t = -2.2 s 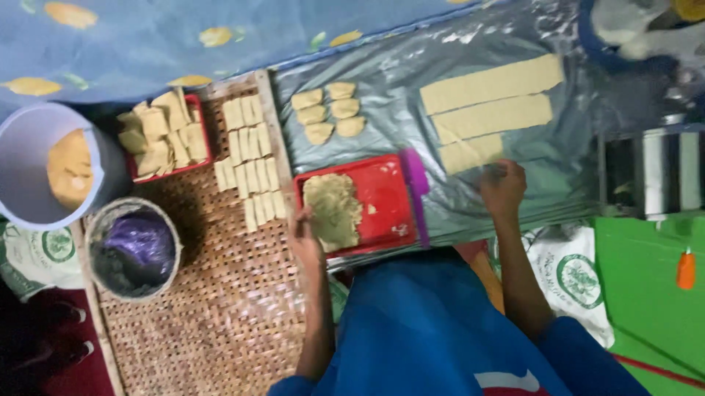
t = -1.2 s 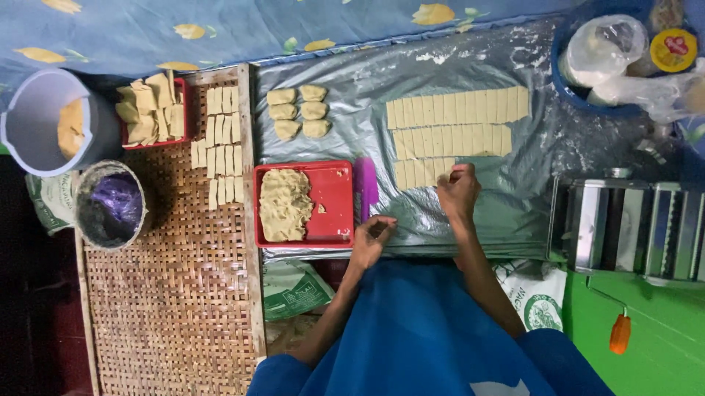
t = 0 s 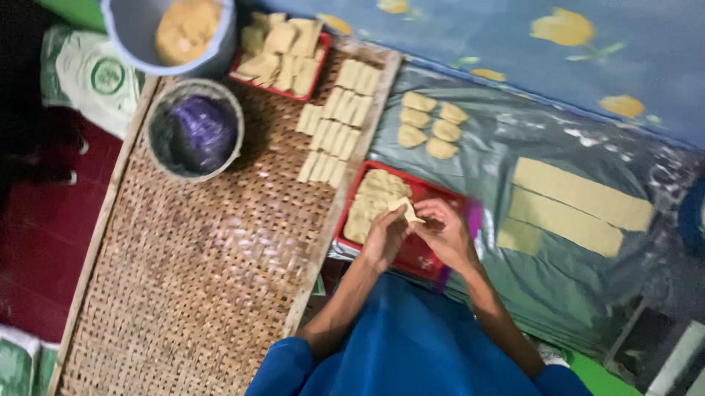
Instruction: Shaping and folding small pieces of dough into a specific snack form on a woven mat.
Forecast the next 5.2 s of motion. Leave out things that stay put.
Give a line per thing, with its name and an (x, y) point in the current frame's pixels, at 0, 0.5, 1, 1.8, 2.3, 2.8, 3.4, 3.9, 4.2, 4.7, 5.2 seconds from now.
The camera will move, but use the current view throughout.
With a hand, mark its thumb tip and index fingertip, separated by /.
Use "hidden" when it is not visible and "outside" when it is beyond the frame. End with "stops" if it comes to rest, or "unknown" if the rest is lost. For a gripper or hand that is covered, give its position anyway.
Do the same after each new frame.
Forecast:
small pale dough strip: (411, 213) (306, 165) (291, 108) (289, 106) (296, 107) stops
small pale dough strip: (398, 206) (284, 171) (287, 126) (292, 131) (265, 137) (279, 130) (290, 110) (280, 104) (279, 104) (280, 106) (288, 102)
left hand: (405, 202)/(402, 216) (302, 174)/(301, 167) (293, 132)/(291, 136) (291, 133)/(292, 117) (268, 129)/(267, 119) (279, 124)/(276, 115) (276, 112)/(278, 109) (275, 112)/(272, 105) (275, 108)/(275, 108) (277, 112)/(272, 105) (358, 202)/(362, 207)
right hand: (406, 226)/(415, 207) (323, 163)/(315, 156) (299, 101)/(300, 92) (295, 99)/(300, 92) (327, 110)/(331, 105) (293, 126)/(294, 125) (292, 107)/(295, 99) (289, 106)/(297, 102) (310, 136)/(319, 133) (341, 164)/(346, 160) (401, 194)/(402, 191)

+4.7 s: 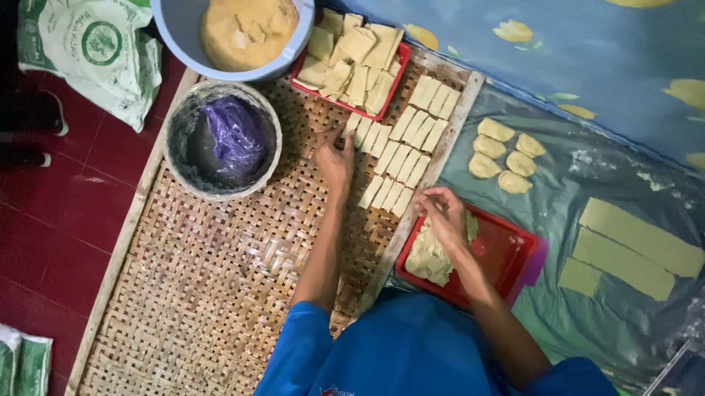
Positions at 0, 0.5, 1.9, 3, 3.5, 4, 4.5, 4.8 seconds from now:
small pale dough strip: hidden (606, 279) hidden (557, 284) (416, 233) (381, 172) (375, 164) (373, 164)
small pale dough strip: hidden (617, 283) (646, 295) (523, 284) hidden hidden hidden hidden
left hand: (352, 133)/(345, 124) (439, 240)/(441, 245) (586, 267)/(588, 255) (490, 249)/(502, 251) (407, 230)/(406, 234) (372, 175)/(370, 173) stops
right hand: (421, 197)/(425, 192) (477, 231)/(477, 227) (591, 276)/(601, 268) (536, 278)/(539, 263) (418, 211)/(416, 209) (390, 161)/(386, 156) (380, 154)/(379, 150) (380, 153)/(381, 152)

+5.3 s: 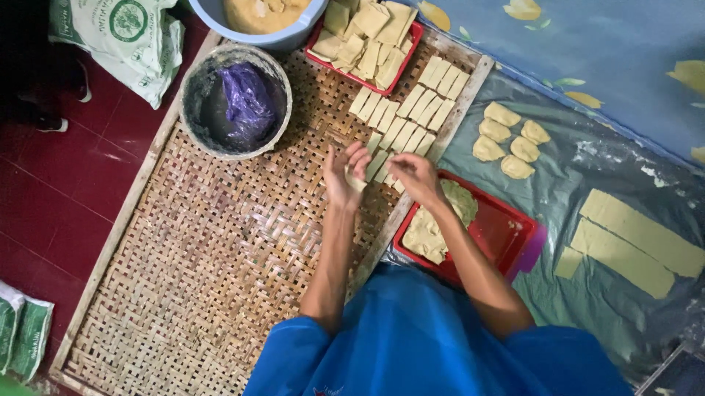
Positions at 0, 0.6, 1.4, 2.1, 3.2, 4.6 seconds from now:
small pale dough strip: (355, 181) (386, 174) (396, 159) (370, 144) (365, 136) (363, 147)
left hand: (332, 141)/(359, 141) (374, 146)/(390, 136) (383, 162)/(385, 158) (359, 157)/(361, 151) (362, 153)/(361, 148) (540, 300)/(554, 294)
right hand: (391, 166)/(387, 164) (394, 174)/(396, 164) (405, 149)/(407, 146) (379, 137)/(375, 133) (384, 126)/(381, 120) (566, 263)/(574, 263)

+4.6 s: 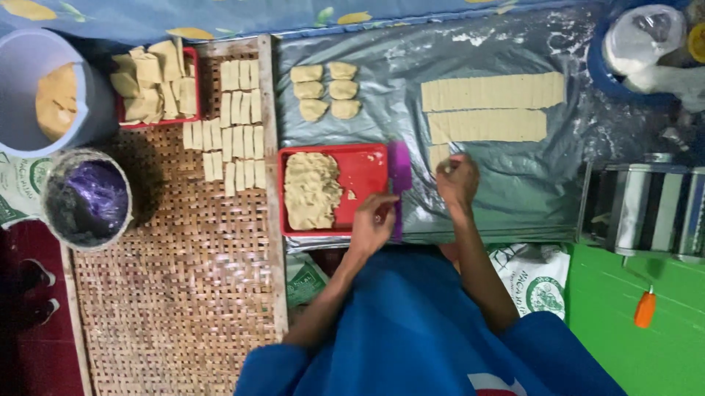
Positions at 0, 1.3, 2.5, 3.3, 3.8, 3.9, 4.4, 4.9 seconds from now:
small pale dough strip: (434, 158) (440, 175) (189, 178) (192, 168) (174, 176) stops
small pale dough strip: (445, 160) (422, 159) hidden hidden (174, 226) (162, 222) (161, 202) (162, 179)
left hand: (393, 213)/(399, 201) (416, 147)/(420, 141) (186, 190)/(195, 193) (197, 186)/(199, 183) (173, 192)/(182, 190) (146, 201)/(166, 186) (162, 195)/(166, 179) (176, 185)/(170, 182)
right hand: (442, 165)/(449, 160) (438, 187)/(437, 169) (198, 169)/(195, 164) (197, 155)/(193, 153) (188, 156)/(186, 155) (185, 184)/(198, 188) (200, 187)/(199, 185) (185, 162)/(184, 157)

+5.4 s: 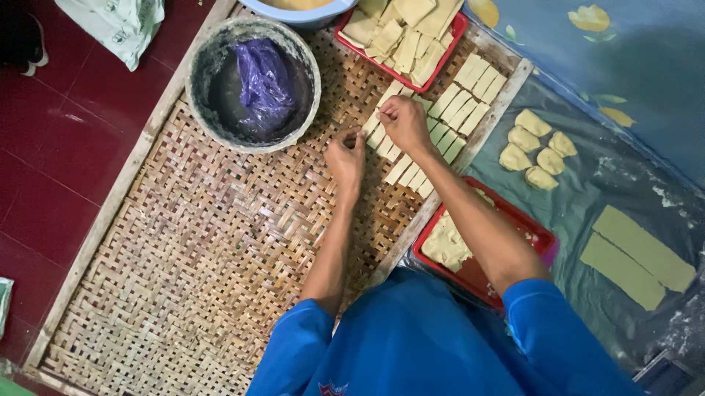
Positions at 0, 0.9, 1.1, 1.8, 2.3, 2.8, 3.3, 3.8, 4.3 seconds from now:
small pale dough strip: hidden (632, 289) (632, 289) (632, 289) (632, 289) (655, 295) (527, 310) (421, 264) (398, 211)
small pale dough strip: hidden (654, 301) (654, 301) (636, 289) (654, 300) (680, 312) (552, 337) hidden hidden
left hand: (365, 137)/(363, 131) (387, 182)/(387, 179) (466, 241)/(473, 242) (569, 326)/(564, 322) (583, 334)/(578, 328) (560, 324)/(565, 319) (519, 292)/(525, 291) (405, 264)/(407, 254) (399, 226)/(396, 216)
right hand: (381, 117)/(380, 112) (526, 242)/(526, 237) (566, 273)/(572, 266) (613, 283)/(615, 285) (624, 285)/(632, 289) (648, 294)/(661, 296) (520, 314)/(528, 299) (436, 271)/(429, 258) (406, 205)/(404, 192)

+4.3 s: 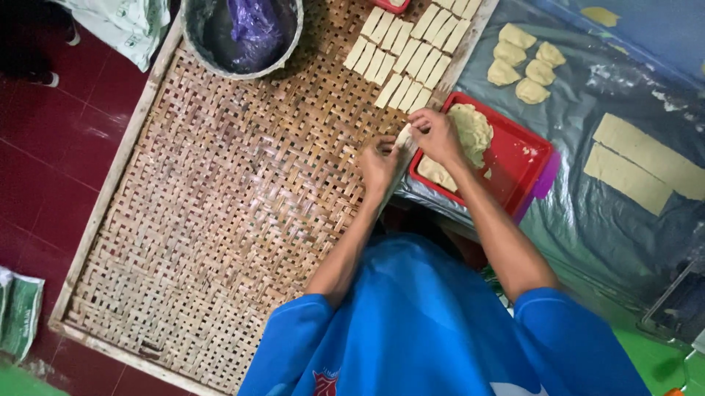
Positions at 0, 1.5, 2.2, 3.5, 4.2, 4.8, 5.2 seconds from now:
small pale dough strip: (403, 135) (406, 132) (406, 132) (405, 130) (379, 145) stops
small pale dough strip: hidden (391, 151) (396, 134) (395, 131) (377, 141) stops
left hand: (405, 149)/(401, 141) (389, 136)/(394, 112) (388, 138)/(388, 136) (403, 138)/(396, 129) (427, 168)/(425, 156) (570, 242)/(574, 236) (582, 251)/(587, 246)
right hand: (412, 132)/(409, 119) (394, 178)/(398, 151) (403, 124)/(400, 118) (483, 191)/(484, 182) (640, 223)/(651, 220) (644, 213)/(641, 214) (645, 212)/(650, 211)

